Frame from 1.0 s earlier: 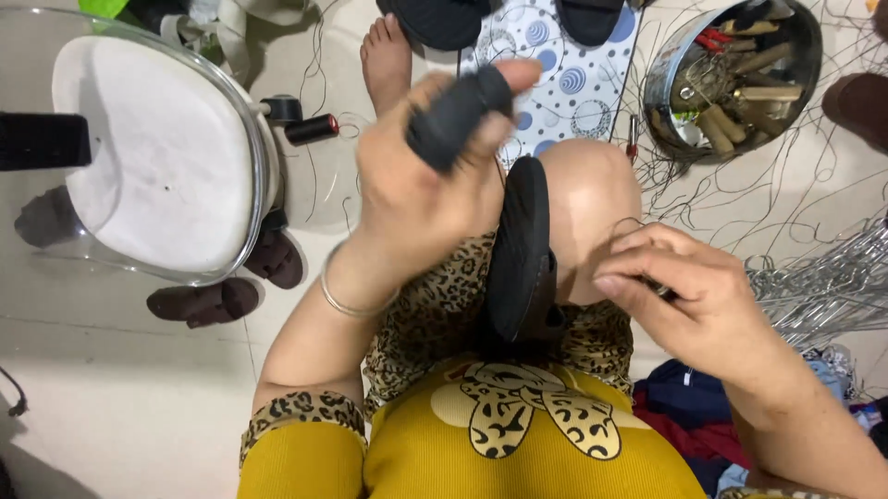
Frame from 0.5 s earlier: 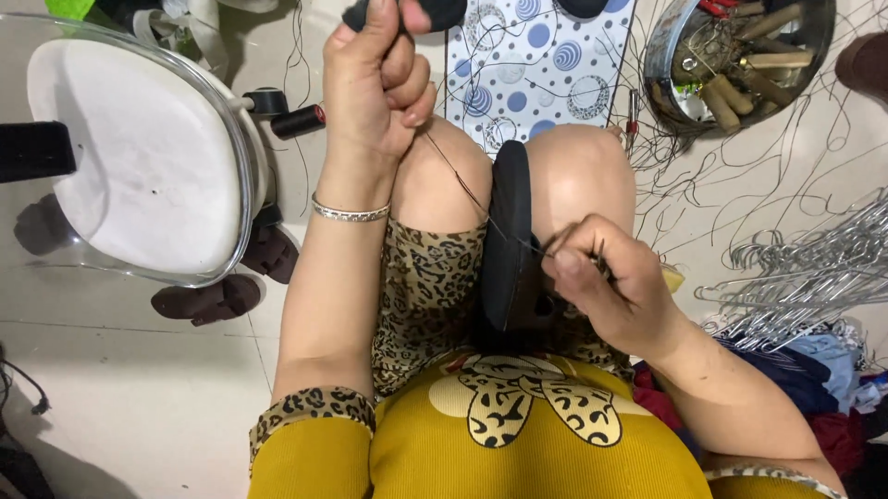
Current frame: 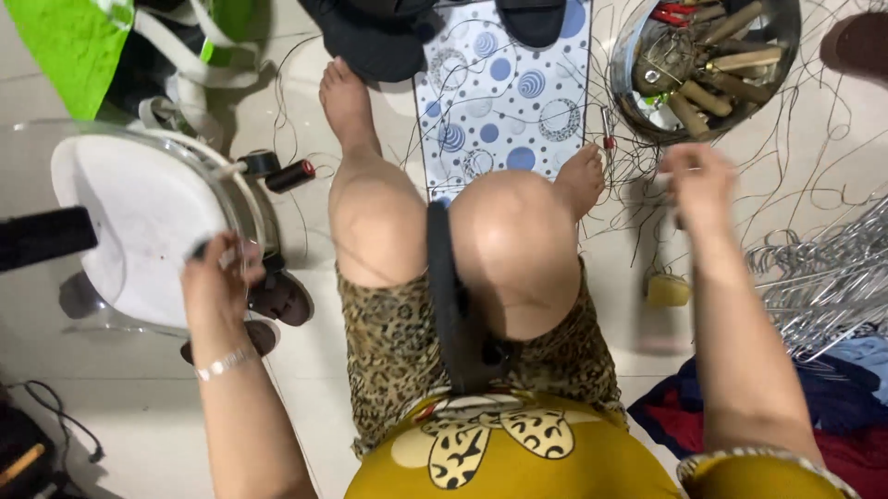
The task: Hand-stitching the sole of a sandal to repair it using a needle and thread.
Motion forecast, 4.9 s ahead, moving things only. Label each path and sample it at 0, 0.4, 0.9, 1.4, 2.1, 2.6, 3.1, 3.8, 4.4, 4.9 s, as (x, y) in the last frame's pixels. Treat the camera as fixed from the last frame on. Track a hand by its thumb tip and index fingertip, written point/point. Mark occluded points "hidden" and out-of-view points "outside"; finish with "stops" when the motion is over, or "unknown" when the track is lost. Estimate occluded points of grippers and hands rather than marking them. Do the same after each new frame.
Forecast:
red-handled thread snips: (608, 128) (603, 127) (685, 268) (679, 297) (558, 329) (482, 321) (515, 290) (519, 281) (471, 322) (510, 265)
wooden-handled stitching awl: (680, 216) (683, 258) (686, 306) (669, 363) (596, 391) (523, 361) (566, 338) (564, 328) hidden hidden
dark stitching thread: (375, 274) (344, 319) (349, 230) (372, 257) (332, 314) (289, 374) (363, 352) (419, 322) (363, 373) hidden
left hand: (224, 239)/(230, 239) (266, 274)/(277, 284) (286, 219)/(289, 214) (316, 292)/(320, 279) (479, 337)/(442, 298) (399, 379)/(414, 380) (397, 406)/(396, 390) (442, 356)/(402, 339) (331, 380)/(347, 377) (300, 390)/(315, 376)
right hand: (670, 155)/(668, 153) (605, 147)/(614, 135) (691, 268)/(683, 251) (691, 302)/(687, 306) (572, 350)/(562, 309) (468, 338)/(480, 317) (518, 317)/(515, 290) (521, 305)/(520, 274) (479, 346)/(492, 320) (479, 297)/(504, 269)

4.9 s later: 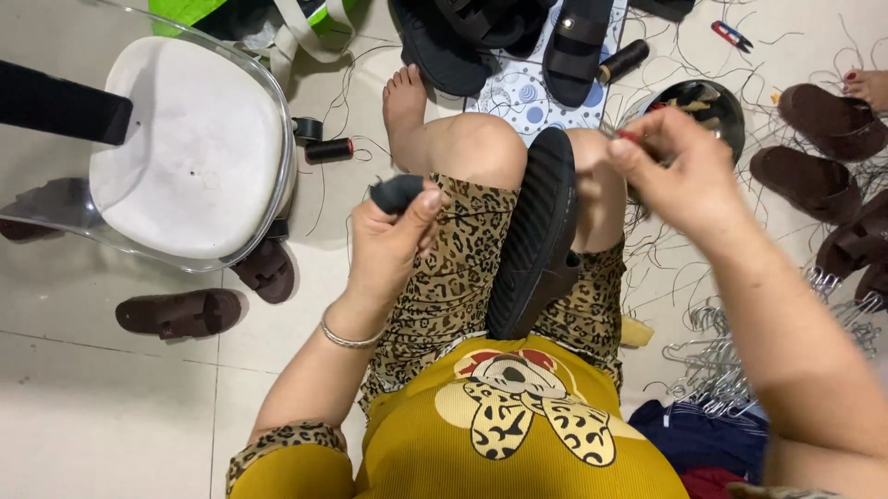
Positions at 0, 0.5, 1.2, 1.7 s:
dark slide sandal: (537, 236) (537, 236) (526, 232) (537, 210)
red-handled thread snips: (623, 136) (638, 106) (613, 140) (744, 175)
wooden-handled stitching awl: hidden hidden (604, 219) (695, 248)
left hand: (437, 197)/(444, 198) (415, 202)/(420, 204) (542, 318)/(502, 309) (528, 212)/(496, 229)
right hand: (600, 151)/(613, 144) (628, 122)/(638, 88) (598, 145)/(603, 148) (717, 175)/(723, 175)

